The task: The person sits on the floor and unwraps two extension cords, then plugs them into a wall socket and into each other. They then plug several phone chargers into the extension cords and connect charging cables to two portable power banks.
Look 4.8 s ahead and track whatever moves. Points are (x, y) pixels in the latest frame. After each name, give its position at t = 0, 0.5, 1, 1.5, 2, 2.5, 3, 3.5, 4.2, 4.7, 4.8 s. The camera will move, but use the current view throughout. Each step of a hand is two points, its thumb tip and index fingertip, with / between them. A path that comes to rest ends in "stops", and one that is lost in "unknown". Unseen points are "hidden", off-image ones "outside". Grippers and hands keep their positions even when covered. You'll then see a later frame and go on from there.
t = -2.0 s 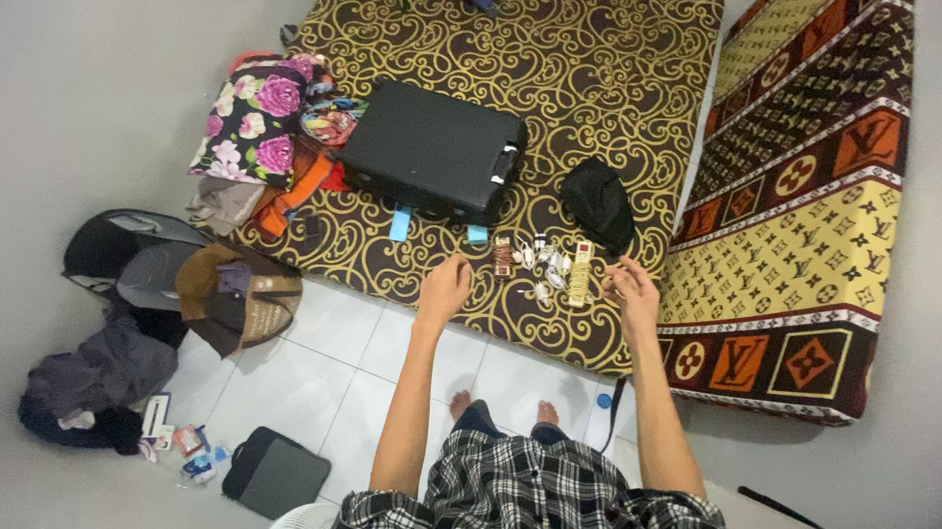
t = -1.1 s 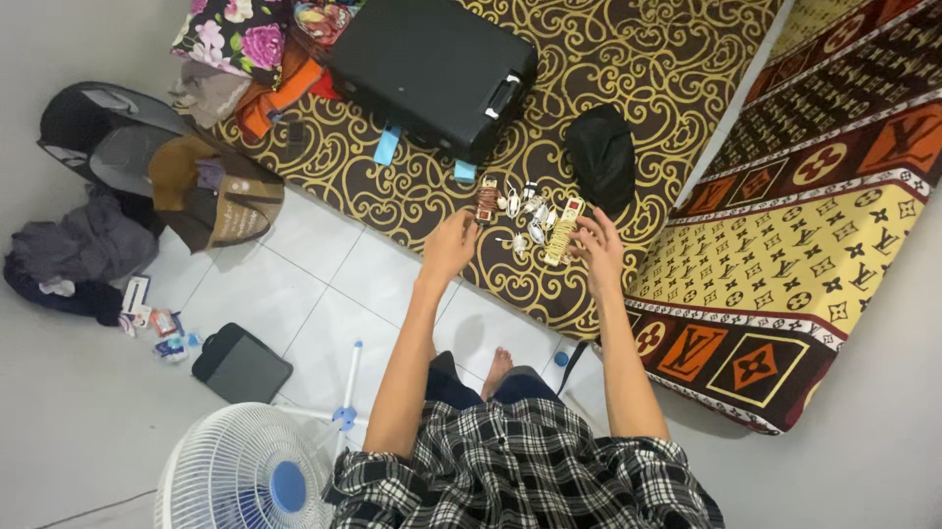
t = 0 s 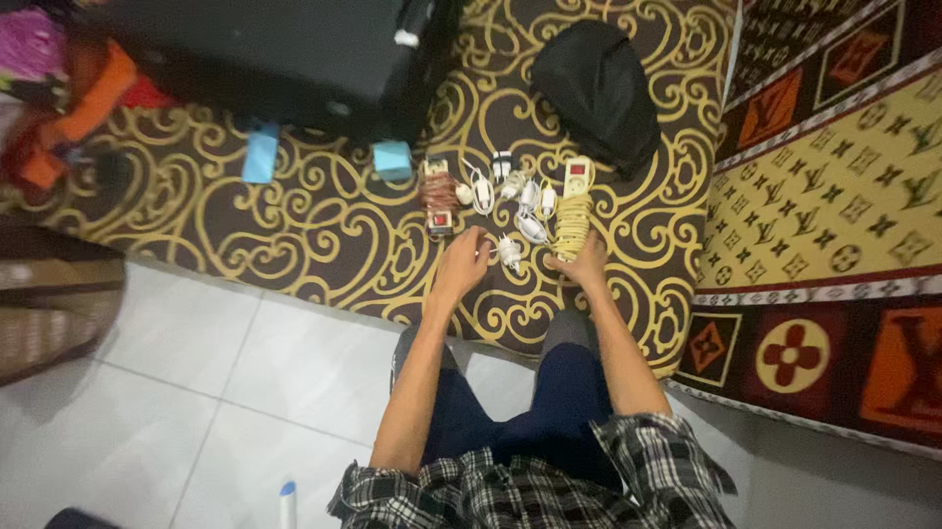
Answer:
cream power strip with yellow extension cord: (573, 210) (568, 194) (301, 275) hidden hidden hidden hidden hidden hidden hidden hidden
left hand: (486, 245)/(480, 234) (489, 254)/(485, 238) (244, 238)/(266, 220) unknown
right hand: (547, 264)/(590, 234) (551, 253)/(579, 224) (418, 386)/(368, 257) unknown

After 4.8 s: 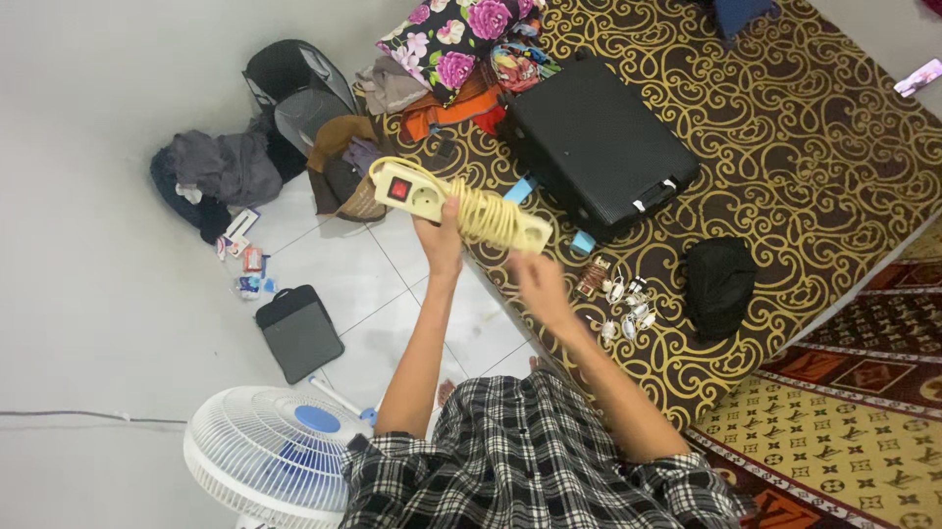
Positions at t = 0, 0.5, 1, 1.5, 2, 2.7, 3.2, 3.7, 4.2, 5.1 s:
cream power strip with yellow extension cord: (462, 209) (480, 213) (475, 226) (472, 201) (465, 221) (490, 209) (462, 200) (466, 176) (446, 199) (454, 184)
left hand: (451, 200)/(431, 185) (442, 194)/(465, 181) (438, 199)/(469, 193) (441, 193)/(442, 172) (428, 205)/(435, 185) (425, 221)/(411, 189) (422, 216)/(398, 198) (390, 207)/(383, 196) (396, 213)/(379, 197) (408, 200)/(390, 186)
right hand: (514, 256)/(506, 260) (517, 268)/(515, 242) (584, 197)/(581, 208) (479, 300)/(479, 261) (535, 251)/(554, 198) (532, 223)/(508, 221) (548, 204)/(538, 216) (516, 249)/(505, 200) (549, 174)/(539, 179) (511, 207)/(500, 217)

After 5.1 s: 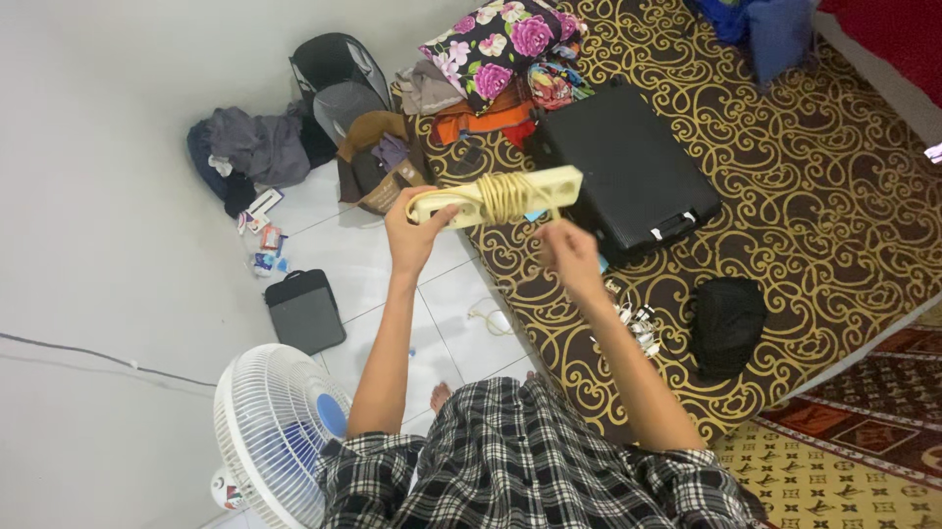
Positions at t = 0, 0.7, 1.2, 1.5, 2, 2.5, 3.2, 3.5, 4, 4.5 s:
cream power strip with yellow extension cord: (497, 198) (521, 217) (501, 232) (507, 209) (493, 233) (528, 215) (531, 244) (534, 210) (530, 237) (533, 242)
left hand: (452, 207)/(437, 192) (456, 215)/(450, 202) (443, 224)/(439, 208) (438, 210)/(435, 200) (445, 226)/(435, 209) (467, 212)/(460, 197) (474, 227)/(469, 207) (477, 207)/(466, 192) (461, 218)/(459, 196) (502, 229)/(498, 204)
right hand: (549, 228)/(536, 236) (518, 278)/(540, 218) (616, 206)/(603, 221) (534, 269)/(543, 222) (586, 211)/(573, 222) (510, 296)/(504, 247) (583, 237)/(579, 227) (511, 298)/(499, 265) (581, 251)/(582, 226) (631, 228)/(618, 232)

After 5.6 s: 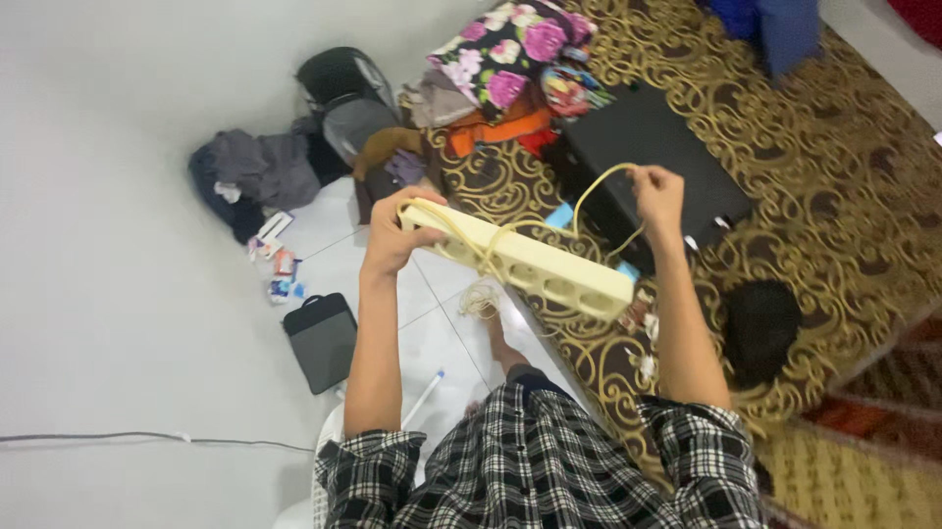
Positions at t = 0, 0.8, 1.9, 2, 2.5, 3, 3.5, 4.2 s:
cream power strip with yellow extension cord: (515, 259) (372, 183) (273, 253) (279, 265) (315, 259) (345, 235) (353, 172) (286, 214)
left hand: (446, 236)/(443, 203) (331, 207)/(305, 193) (304, 233)/(261, 189) (288, 220)/(267, 173) (358, 222)/(299, 163) (381, 226)/(343, 176) (286, 226)/(269, 204) (163, 238)/(161, 232)
right hand: (636, 169)/(627, 174) (457, 187)/(455, 195) (439, 50)/(429, 70) (425, 31)/(417, 37) (361, 164)/(361, 169) (372, 183)/(349, 140) (423, 116)/(413, 74) (435, 203)/(418, 172)

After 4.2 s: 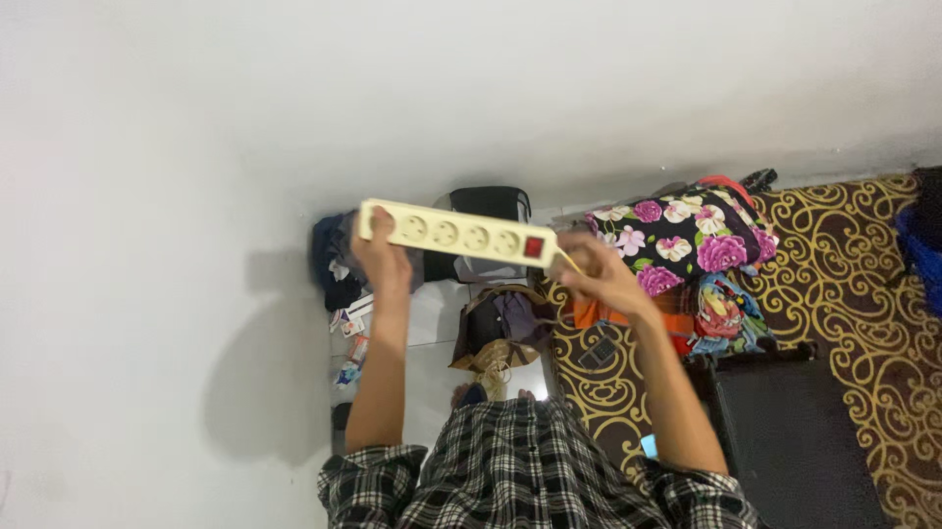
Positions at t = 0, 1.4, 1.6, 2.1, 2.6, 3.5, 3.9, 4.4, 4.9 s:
cream power strip with yellow extension cord: (458, 232) (576, 326) (578, 334) (584, 355) (605, 343) (625, 355) (628, 353) (626, 353) (612, 338)
left hand: (379, 206)/(378, 203) (673, 258)/(700, 272) (639, 322)/(641, 345) (650, 233)/(660, 267) (630, 281)/(629, 296) (590, 334)/(602, 337) (605, 297)/(614, 292) (622, 310)/(619, 314) (635, 310)/(645, 305)
right hand: (565, 279)/(563, 252) (692, 298)/(665, 322) (730, 243)/(707, 256) (604, 300)/(590, 305) (680, 239)/(643, 234) (828, 238)/(792, 237) (778, 255)/(765, 236) (733, 245)/(708, 266) (653, 296)/(622, 286)

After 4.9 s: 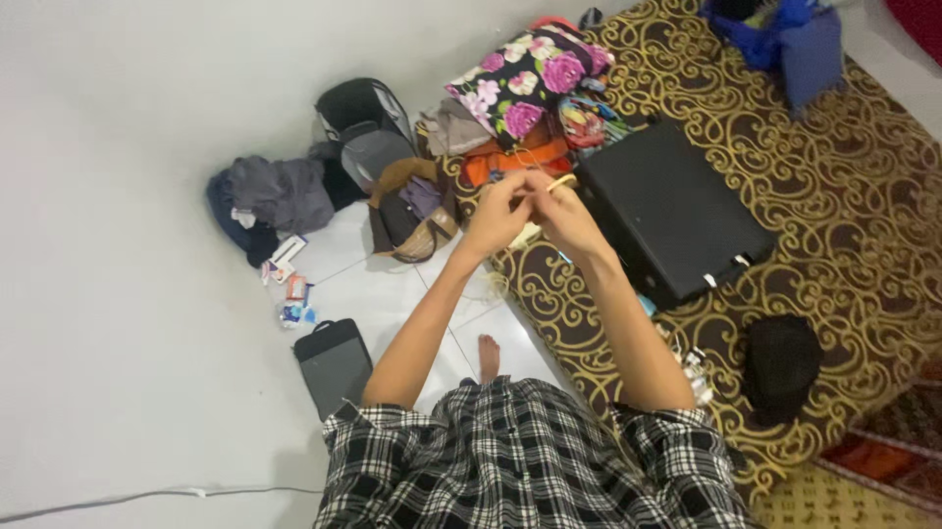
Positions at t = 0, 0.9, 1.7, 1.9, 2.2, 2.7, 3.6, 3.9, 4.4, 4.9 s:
cream power strip with yellow extension cord: (525, 235) (530, 223) (560, 224) (569, 217) (551, 223) (558, 227) (566, 221) (552, 224) (559, 223) (560, 223)
left hand: (535, 196)/(542, 186) (549, 257)/(546, 260) (559, 218)/(560, 222) (567, 225)/(560, 223) (547, 246)/(546, 255) (600, 261)/(591, 259) (580, 244)/(574, 246) (501, 237)/(500, 241) (595, 248)/(590, 241) (543, 229)/(543, 224)
right hand: (547, 178)/(513, 177) (717, 90)/(687, 119) (603, 210)/(583, 233) (583, 232)/(567, 249) (674, 207)/(666, 215) (597, 270)/(597, 252) (609, 246)/(600, 238) (837, 154)/(827, 155) (583, 252)/(585, 240) (710, 216)/(710, 219)

